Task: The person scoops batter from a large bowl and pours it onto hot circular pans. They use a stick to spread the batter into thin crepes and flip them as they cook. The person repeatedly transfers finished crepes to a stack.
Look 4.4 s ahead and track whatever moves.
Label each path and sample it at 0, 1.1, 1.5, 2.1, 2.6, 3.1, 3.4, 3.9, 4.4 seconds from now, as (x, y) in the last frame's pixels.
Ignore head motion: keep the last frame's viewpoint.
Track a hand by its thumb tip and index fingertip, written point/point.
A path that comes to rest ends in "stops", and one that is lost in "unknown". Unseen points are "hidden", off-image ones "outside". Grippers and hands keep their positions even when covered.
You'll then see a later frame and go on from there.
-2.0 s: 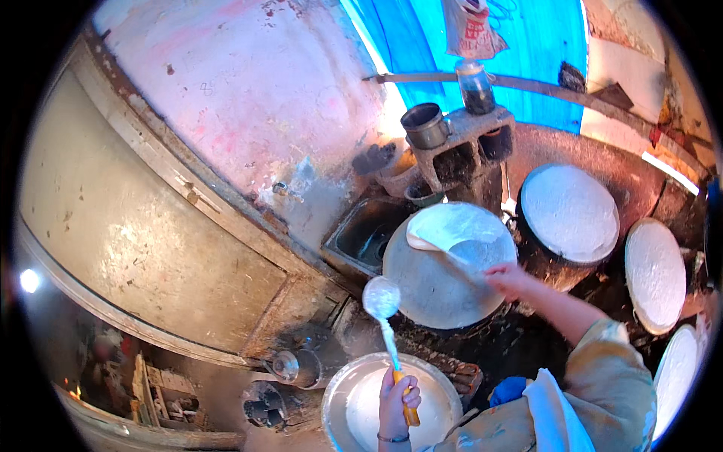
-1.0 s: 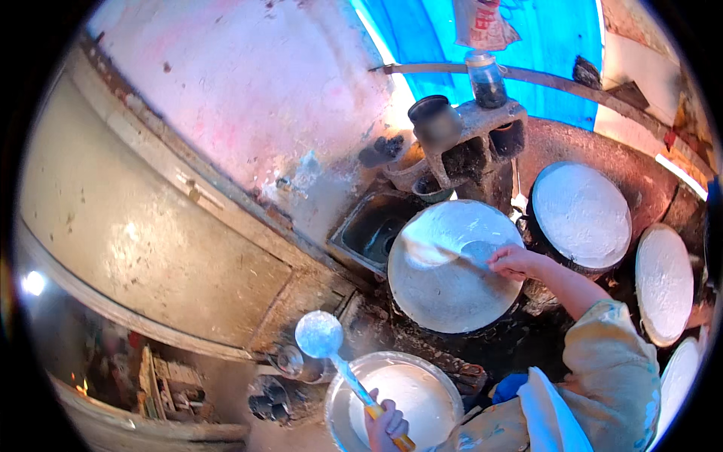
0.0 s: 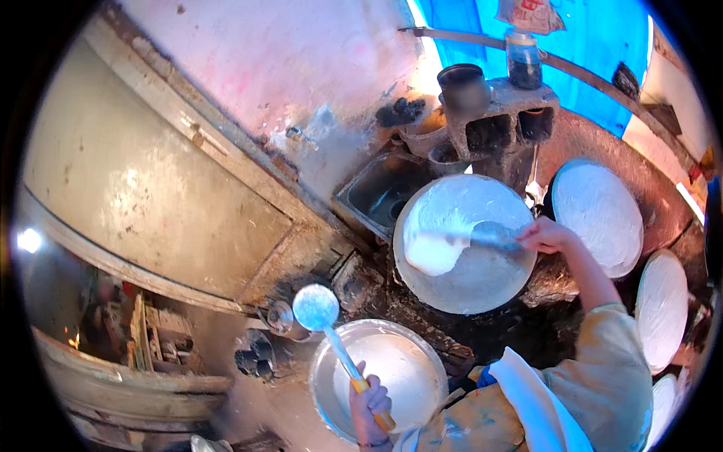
metal ladle with yellow handle: (340, 351) (360, 358) (353, 390) (361, 406) (353, 409) (371, 398) (371, 395) (382, 378) (394, 374)
long flat wooden spreading stick: (486, 242) (476, 268) (428, 300) (497, 265) (485, 274) (539, 261) (535, 273) (503, 271) (490, 272)
left hand: (372, 390)/(363, 366) (382, 391)/(377, 367) (376, 421)/(372, 398) (380, 426)/(380, 405) (376, 429)/(377, 408) (395, 420)/(394, 401) (389, 422)/(386, 402) (387, 398)/(397, 386) (400, 395)/(411, 386)
right hand: (522, 245)/(518, 241) (510, 285)/(507, 279) (427, 319)/(425, 316) (496, 298)/(495, 291) (453, 317)/(452, 313) (533, 289)/(524, 286) (548, 310)/(549, 296) (502, 291)/(504, 282) (497, 288)/(494, 281)

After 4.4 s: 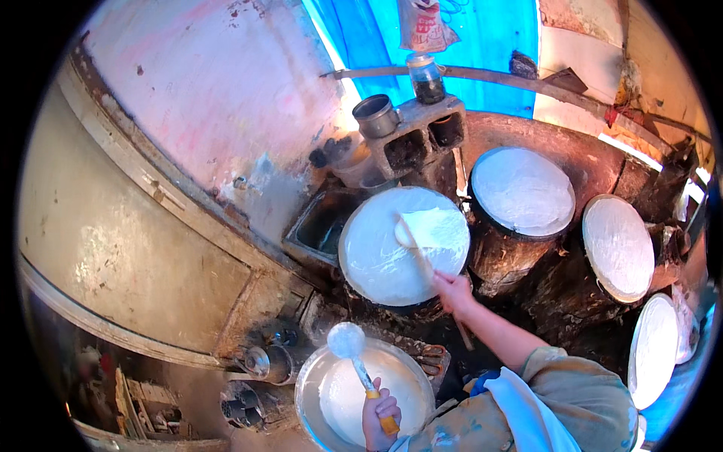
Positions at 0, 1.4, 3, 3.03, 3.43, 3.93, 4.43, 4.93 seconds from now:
metal ladle with yellow handle: (364, 375) (411, 293) (339, 368) (335, 364) (520, 320) (643, 318) (650, 344) (655, 370)
long flat wooden spreading stick: (426, 266) (434, 259) (418, 351) (424, 359) (584, 324) (639, 391) (593, 424) (578, 449)
left hand: (376, 394)/(384, 383) (434, 305)/(434, 307) (350, 391)/(357, 402) (355, 388)/(363, 399) (498, 346)/(509, 349) (629, 326)/(633, 332) (632, 360)/(632, 360) (650, 382)/(648, 375)
right hand: (436, 277)/(433, 273) (450, 282)/(444, 288) (441, 367)/(439, 361) (449, 370)/(447, 363) (573, 362)/(579, 350) (622, 401)/(622, 401) (568, 432)/(565, 432) (545, 438)/(545, 433)

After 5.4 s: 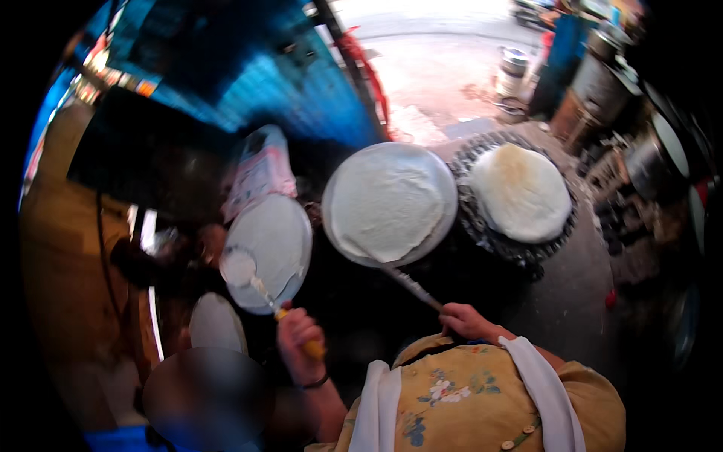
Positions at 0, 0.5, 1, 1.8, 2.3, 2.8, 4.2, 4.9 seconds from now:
metal ladle with yellow handle: (265, 297) (303, 325) (270, 317) (335, 244) (324, 259) (355, 428) (425, 195) (370, 188)
long flat wooden spreading stick: (421, 294) (363, 239) (348, 250) (578, 226) (512, 213) (403, 197) (459, 198) (438, 196)
thin round crepe: (390, 208) (390, 208) (388, 201) (529, 187) (518, 183) stops
left hand: (286, 310)/(286, 300) (318, 346)/(318, 333) (287, 341)/(289, 331) (338, 276)/(348, 259) (368, 286)/(357, 277) (387, 429)/(377, 423) (441, 216)/(430, 207) (382, 217)/(373, 202)
right hand: (442, 317)/(442, 320) (397, 264)/(406, 263) (374, 249)/(375, 246) (563, 227)/(559, 230) (573, 227)/(570, 230) (416, 218)/(410, 215) (482, 229)/(479, 223) (442, 209)/(438, 205)

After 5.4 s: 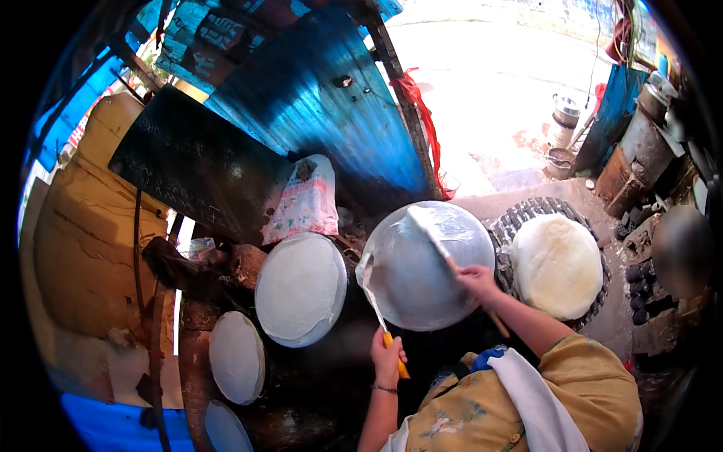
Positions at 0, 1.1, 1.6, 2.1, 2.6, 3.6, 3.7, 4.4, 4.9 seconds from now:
metal ladle with yellow handle: (377, 313) (333, 369) (333, 385) (343, 385) (338, 360) hidden hidden (336, 352) (350, 342)
long flat wooden spreading stick: (452, 264) (439, 256) (447, 292) (458, 282) (465, 268) (418, 314) (447, 312) (477, 314) (489, 267)
left hand: (398, 339)/(385, 325) (374, 397)/(362, 380) (377, 409)/(360, 391) (384, 408)/(369, 390) (364, 389)/(357, 368) (343, 372)/(350, 363) (344, 374)/(349, 364) (346, 384)/(351, 363) (360, 376)/(363, 356)
right hand: (459, 278)/(459, 275) (467, 257)/(466, 258) (480, 282)/(476, 280) (492, 265)/(487, 266) (488, 278)/(484, 276) (430, 341)/(429, 335) (449, 339)/(448, 331) (488, 345)/(486, 336) (493, 298)/(490, 294)

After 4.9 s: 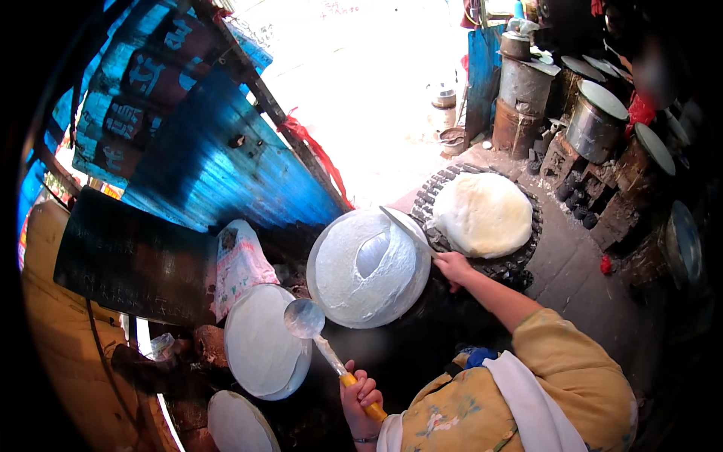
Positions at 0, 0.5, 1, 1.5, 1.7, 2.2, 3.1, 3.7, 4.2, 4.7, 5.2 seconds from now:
metal ladle with yellow handle: (331, 356) (342, 347) (340, 358) (341, 320) (355, 296) (368, 308) (326, 345) (331, 328) (328, 385) (320, 437) outside
long flat wooden spreading stick: (420, 241) (385, 283) (421, 264) (404, 274) (416, 293) (450, 266) (385, 285) (399, 289) (408, 228) (392, 309) (321, 316)
left hand: (358, 383)/(351, 364) (360, 380)/(362, 369) (366, 391)/(360, 370) (367, 365)/(361, 338) (382, 318)/(374, 306) (391, 315)/(390, 318) (337, 347)/(341, 352) (353, 343)/(350, 340) (351, 396)/(346, 389) (340, 446)/(336, 442) outside
right hand: (438, 264)/(434, 263) (403, 297)/(400, 289) (422, 284)/(420, 282) (427, 281)/(427, 283) (449, 305)/(447, 304) (443, 271)/(442, 273) (414, 311)/(410, 296) (409, 296)/(401, 295) (426, 237)/(419, 233) (418, 316)/(414, 313) (340, 333)/(345, 333)

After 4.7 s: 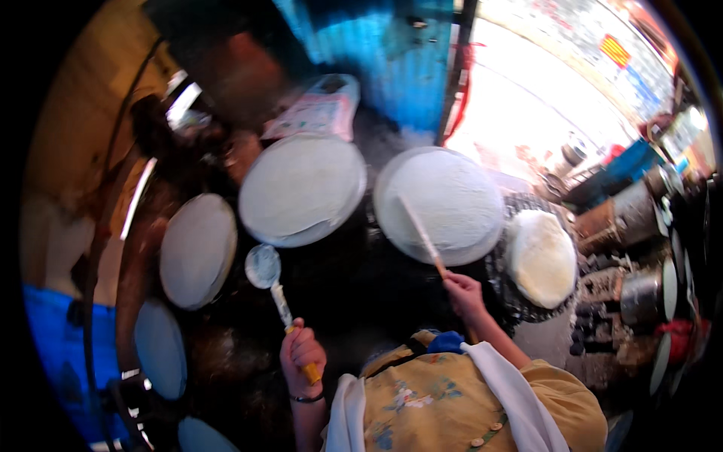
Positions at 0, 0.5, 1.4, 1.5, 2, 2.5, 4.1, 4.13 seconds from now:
metal ladle with yellow handle: (282, 307) (198, 351) (207, 330) (208, 330) (238, 285) (298, 228) outside outside
long flat wooden spreading stick: (434, 254) (377, 204) (308, 131) (312, 129) (532, 166) hidden (316, 417) (318, 417)
thin round crepe: (303, 188) (303, 188) (282, 172) (269, 167) (456, 241) (581, 239) hidden hidden
left hand: (293, 330)/(294, 323) (229, 359)/(226, 354) (229, 345)/(227, 338) (231, 347)/(230, 340) (252, 310)/(253, 305) (302, 250)/(295, 265) outside outside
right hand: (448, 280)/(445, 274) (378, 233)/(380, 237) (305, 170)/(310, 176) (300, 170)/(305, 176) (513, 206)/(514, 209) (557, 223)/(558, 225) (348, 405)/(333, 401) (348, 407)/(333, 403)

